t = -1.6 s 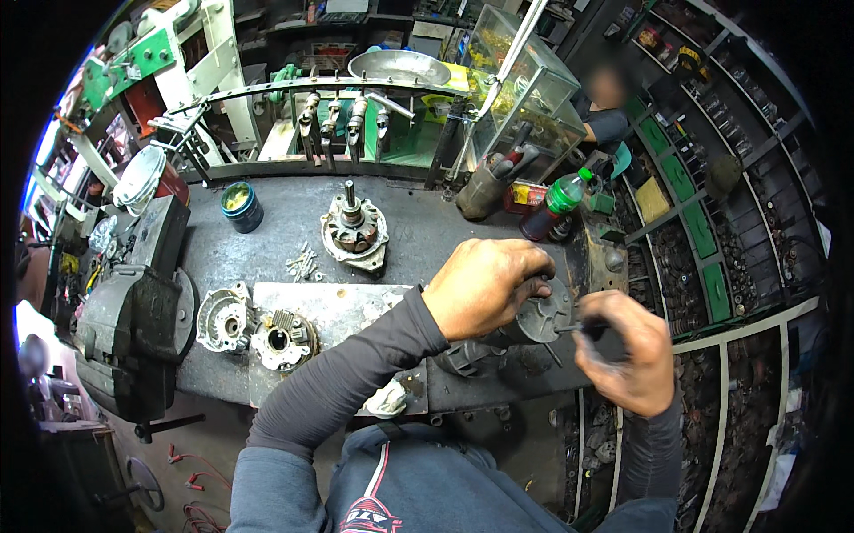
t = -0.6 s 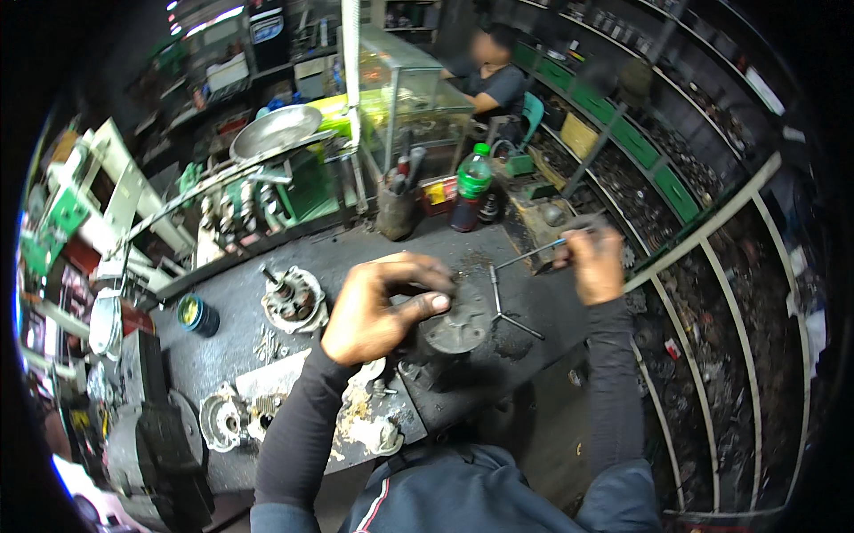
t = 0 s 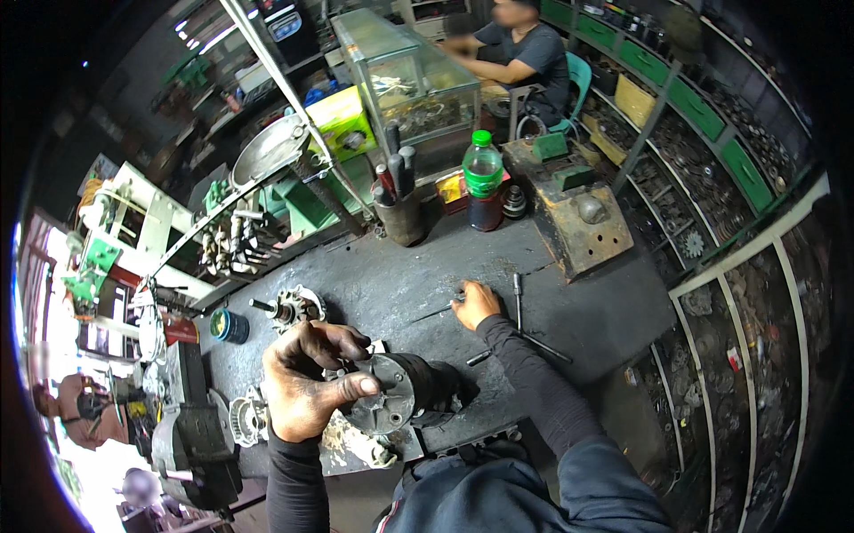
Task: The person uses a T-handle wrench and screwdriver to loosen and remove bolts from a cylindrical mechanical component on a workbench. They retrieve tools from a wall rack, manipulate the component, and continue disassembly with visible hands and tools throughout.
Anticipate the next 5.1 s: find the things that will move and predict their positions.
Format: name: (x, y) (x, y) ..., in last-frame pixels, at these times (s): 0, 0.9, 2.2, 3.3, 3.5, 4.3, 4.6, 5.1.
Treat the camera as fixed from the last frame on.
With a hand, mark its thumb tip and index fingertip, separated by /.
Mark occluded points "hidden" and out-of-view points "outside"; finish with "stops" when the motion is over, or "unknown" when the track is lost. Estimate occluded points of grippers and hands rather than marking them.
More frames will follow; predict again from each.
dark cylindrical starter motor: (404, 390) (398, 396) (388, 405) (385, 393) (384, 391) (387, 393) (383, 397) (373, 392)
thin metal rod tool: (438, 310) (432, 299) hidden (417, 305) stops
left hand: (379, 392)/(333, 371) (368, 386)/(352, 371) (355, 399)/(332, 322) (452, 406)/(372, 340) (450, 406)/(369, 343) (449, 410)/(375, 343) (439, 405)/(373, 344) (441, 408)/(376, 345)
right hand: (455, 300)/(462, 287) (452, 300)/(448, 284) (356, 380)/(358, 348) (382, 365)/(393, 349) (388, 366)/(399, 347) (388, 377)/(410, 349) (396, 375)/(395, 349) (372, 380)/(358, 361)

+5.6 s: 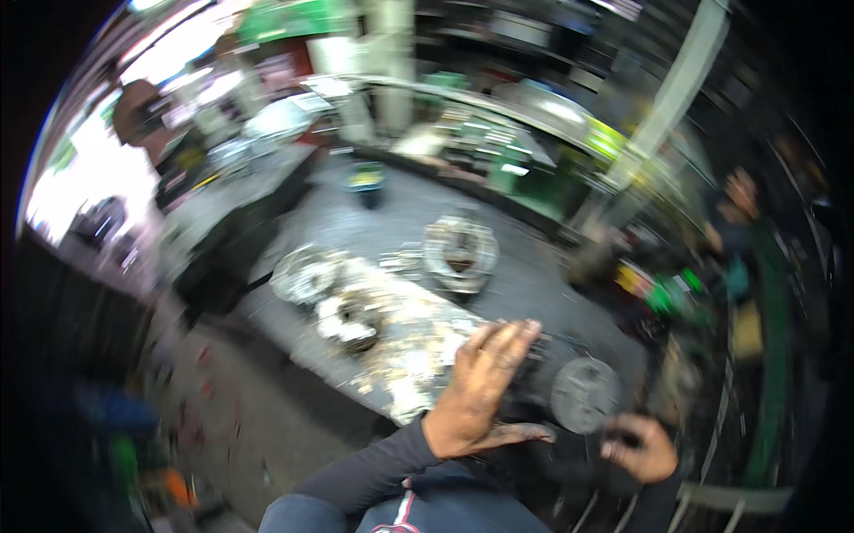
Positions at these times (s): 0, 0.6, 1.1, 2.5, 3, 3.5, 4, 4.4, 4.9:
red-handled screwdriver: hidden hidden hidden hidden hidden hidden outside outside (707, 482)
left hand: (543, 437)/(531, 328) (334, 506)/(317, 498) outside unknown
right hand: (602, 452)/(603, 429) (383, 488)/(373, 474) (297, 482)/(301, 477) (191, 493)/(196, 492) (209, 511)/(214, 505) outside outside outside unknown

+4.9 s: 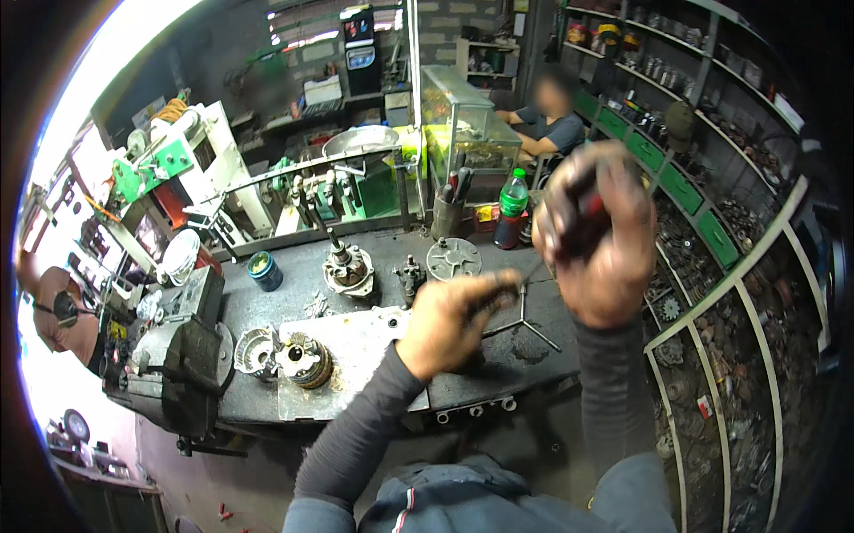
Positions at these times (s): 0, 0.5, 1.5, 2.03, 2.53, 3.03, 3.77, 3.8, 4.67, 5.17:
red-handled screwdriver: (574, 227) (502, 183) (528, 178) (525, 191) (543, 189) (525, 175) (528, 182) (529, 182) (557, 191) (601, 176)
left hand: (504, 307)/(513, 280) (480, 243)/(484, 223) (482, 249)/(487, 230) (485, 245)/(489, 227) (461, 224)/(475, 200) (488, 239)/(494, 221) (488, 242)/(493, 225) (488, 243)/(492, 226) (417, 221)/(421, 207) (311, 333)/(310, 329)
right hand: (621, 170)/(573, 178) (501, 90)/(485, 115) (526, 91)/(484, 111) (485, 73)/(445, 80) (509, 157)/(495, 118) (494, 137)/(481, 104) (497, 90)/(474, 102) (508, 87)/(477, 98) (523, 81)/(493, 76) (610, 106)/(590, 116)

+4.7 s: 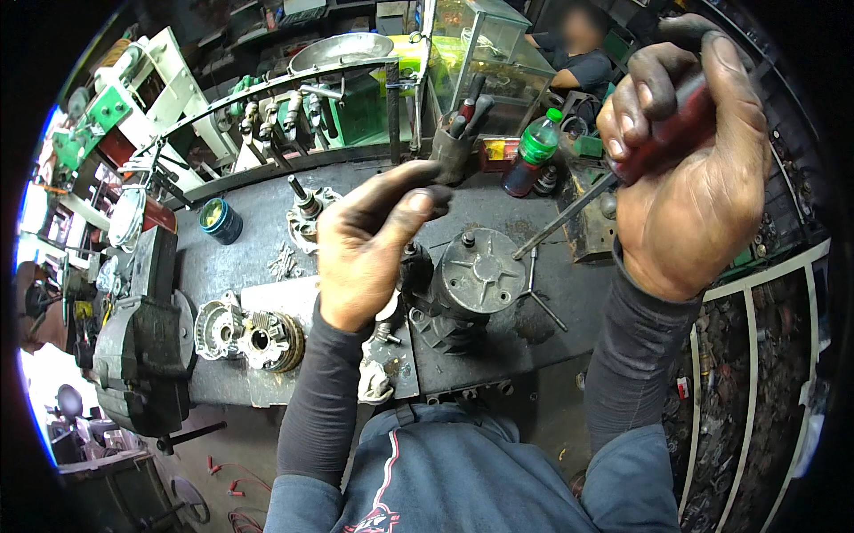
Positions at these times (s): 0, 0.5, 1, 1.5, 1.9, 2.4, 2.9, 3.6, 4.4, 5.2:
red-handled screwdriver: (627, 171) (681, 168) (321, 462) (207, 511) (223, 515) (255, 522) (235, 530) outside hidden hidden
left hand: (428, 196)/(432, 167) (272, 339)/(272, 324) (324, 446)/(309, 419) (248, 519)/(236, 507) (245, 521)/(245, 521) (261, 529)/(265, 532) (249, 532)/outside outside unknown
right hand: (731, 49)/outside (770, 130)/(743, 125) (535, 323)/(415, 370) (175, 515)/(156, 485) (167, 487)/(171, 482) (133, 438)/(137, 435) (168, 449)/(166, 437) outside unknown

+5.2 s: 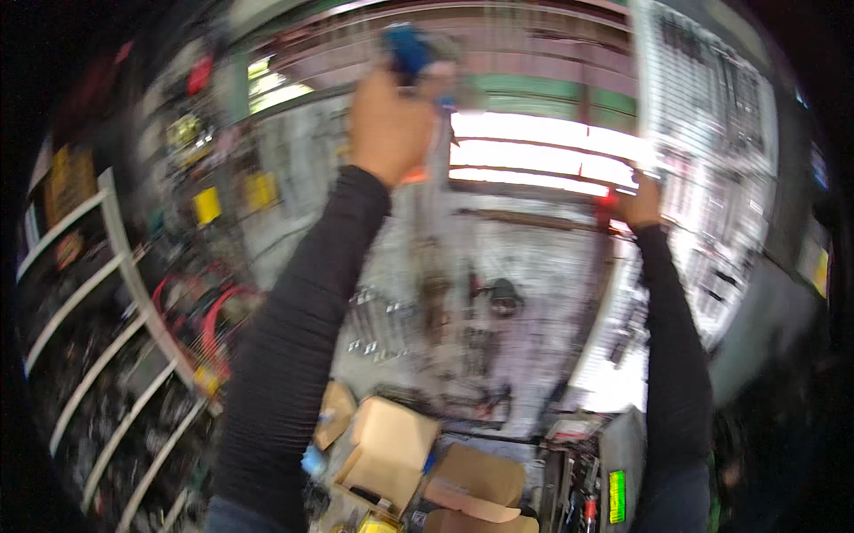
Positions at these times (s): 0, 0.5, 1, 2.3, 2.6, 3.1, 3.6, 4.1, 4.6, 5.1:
blue-handled screwdriver: (411, 60) outside hidden hidden hidden hidden hidden hidden hidden hidden
left hand: (440, 74)/(425, 77) outside unknown
right hand: (611, 189)/(620, 162) outside unknown

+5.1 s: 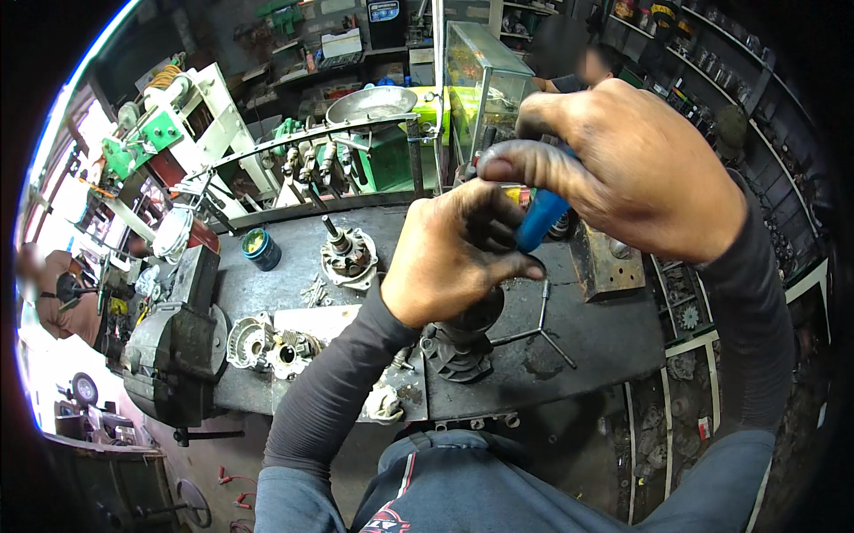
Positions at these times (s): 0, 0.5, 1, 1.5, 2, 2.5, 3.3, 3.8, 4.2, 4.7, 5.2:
dark cylindrical starter motor: (462, 333) (462, 333) (462, 333) (462, 333) (462, 333) (470, 317) (466, 322) (457, 326) (457, 326) hidden hidden
blue-handled screwdriver: (536, 224) (526, 216) (534, 187) (528, 220) (672, 177) (534, 291) (565, 275) (516, 277) (517, 355) hidden hidden
left hand: (528, 264)/(524, 218) (536, 268)/(525, 205) (518, 270)/(524, 212) (536, 271)/(515, 197) (478, 347)/(481, 234) (467, 336)/(476, 253) (475, 340)/(476, 253) (481, 353)/(456, 221) (311, 358)/(266, 292) (151, 453)/(150, 451) (217, 413)/(219, 417)
right hand: (541, 186)/(533, 141) (512, 228)/(481, 175) (512, 205)/(499, 137) (522, 187)/(518, 143) (691, 184)/(688, 167) (550, 275)/(542, 275) (545, 266)/(528, 267) (498, 292)/(498, 303) (515, 356)/(536, 341) (382, 344)/(380, 332) (376, 458)/(388, 453)

